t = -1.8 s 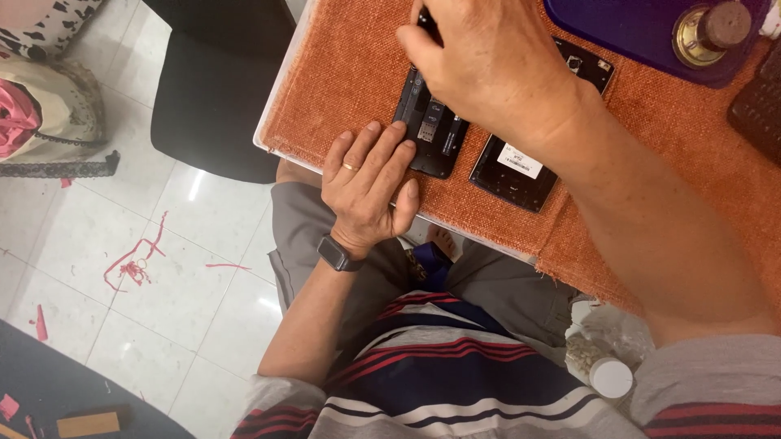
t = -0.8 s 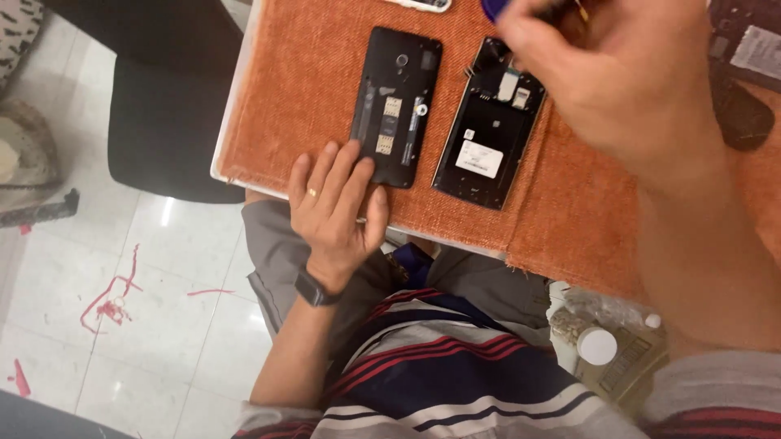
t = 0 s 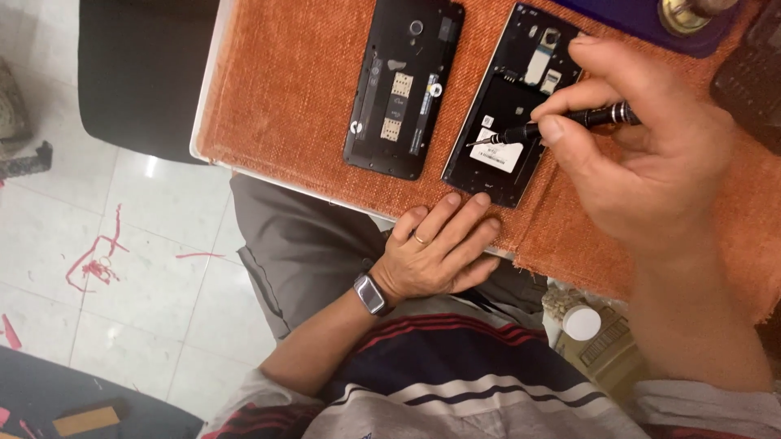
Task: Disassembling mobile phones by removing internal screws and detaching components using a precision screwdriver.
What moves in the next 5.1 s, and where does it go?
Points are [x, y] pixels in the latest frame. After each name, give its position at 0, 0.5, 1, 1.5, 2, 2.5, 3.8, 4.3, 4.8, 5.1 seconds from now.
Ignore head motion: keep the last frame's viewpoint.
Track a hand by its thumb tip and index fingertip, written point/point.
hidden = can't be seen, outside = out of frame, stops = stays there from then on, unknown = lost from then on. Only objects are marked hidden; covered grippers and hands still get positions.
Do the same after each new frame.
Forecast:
black precision screwdriver: [555, 126] [538, 135] [528, 138] [501, 147] [492, 134] [493, 136] hidden hidden [484, 131] [482, 130]
left hand: [500, 263]/[494, 223] [498, 263]/[494, 221] [498, 264]/[494, 223] [496, 263]/[494, 222] [499, 263]/[490, 222] [501, 265]/[492, 221] [497, 260]/[476, 210] [507, 261]/[481, 207] stops
right hand: [552, 107]/[581, 45] [530, 116]/[553, 64] [523, 118]/[535, 72] [491, 129]/[479, 113] [460, 117]/[450, 96] [455, 117]/[452, 102] [474, 131]/[429, 118] [481, 121]/[444, 120] [478, 122]/[450, 115] [480, 118]/[454, 115]

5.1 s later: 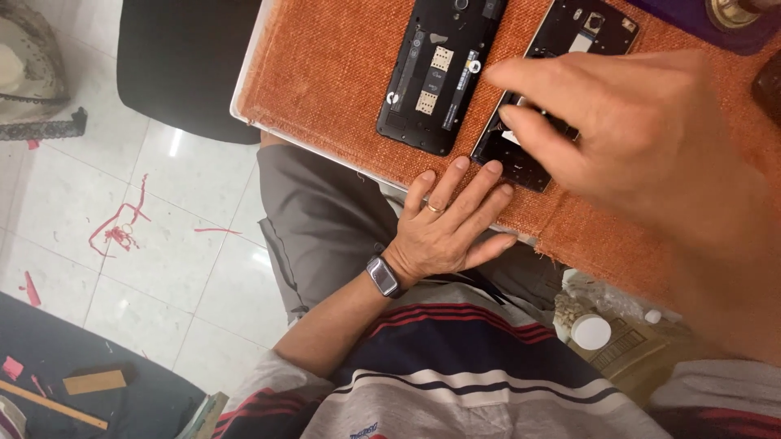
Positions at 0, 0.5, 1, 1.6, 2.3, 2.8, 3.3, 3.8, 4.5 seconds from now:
right hand: [520, 90]/[496, 84] [521, 85]/[497, 82] [518, 105]/[472, 88] [526, 106]/[475, 99] [515, 87]/[493, 83] [506, 118]/[480, 97] [510, 102]/[479, 86] [522, 105]/[475, 87] [508, 106]/[482, 84]

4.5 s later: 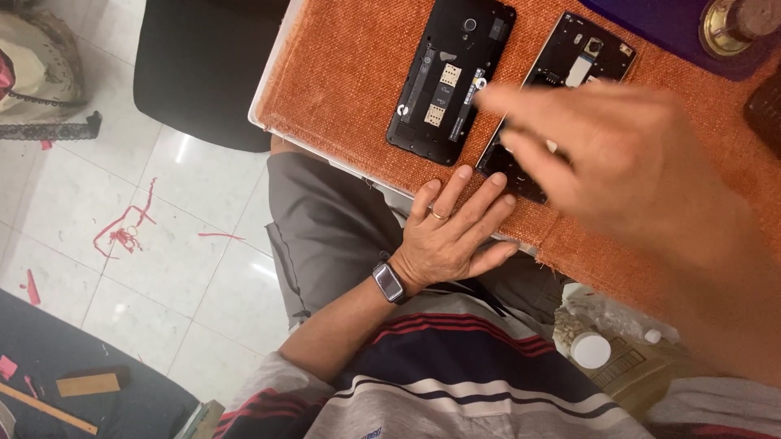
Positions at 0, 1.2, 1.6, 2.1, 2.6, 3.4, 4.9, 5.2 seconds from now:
right hand: [512, 121]/[488, 99] [520, 120]/[501, 97] [528, 129]/[483, 120] [525, 120]/[503, 104] [516, 117]/[502, 104] [523, 117]/[487, 108] [509, 116]/[498, 106] [516, 122]/[500, 102]

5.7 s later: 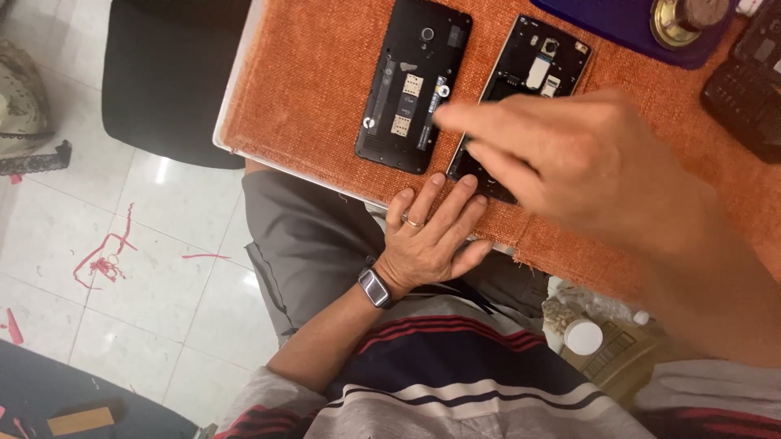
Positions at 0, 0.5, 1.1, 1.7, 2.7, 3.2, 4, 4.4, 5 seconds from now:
right hand: [482, 122]/[451, 118] [461, 131]/[443, 125] [481, 116]/[462, 109] [485, 142]/[444, 118] [475, 129]/[450, 114] [484, 110]/[446, 90] [482, 124]/[443, 104] [477, 109]/[455, 112] [464, 123]/[450, 118]

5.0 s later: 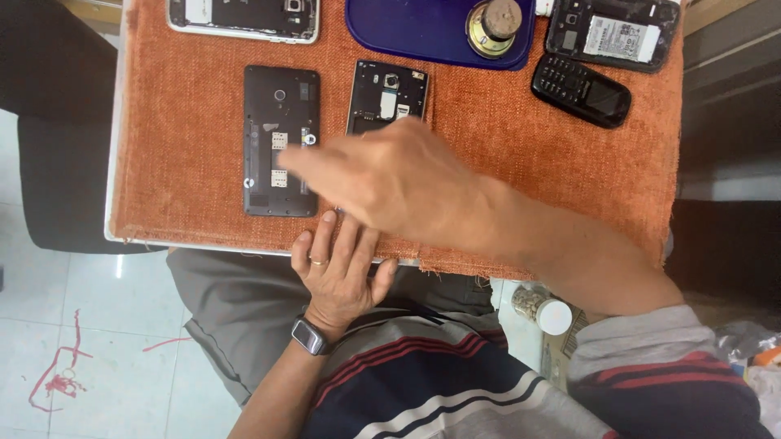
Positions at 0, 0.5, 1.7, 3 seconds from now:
right hand: [314, 170]/[291, 171] [334, 178]/[283, 180] [325, 166]/[272, 159] [329, 172]/[282, 160]

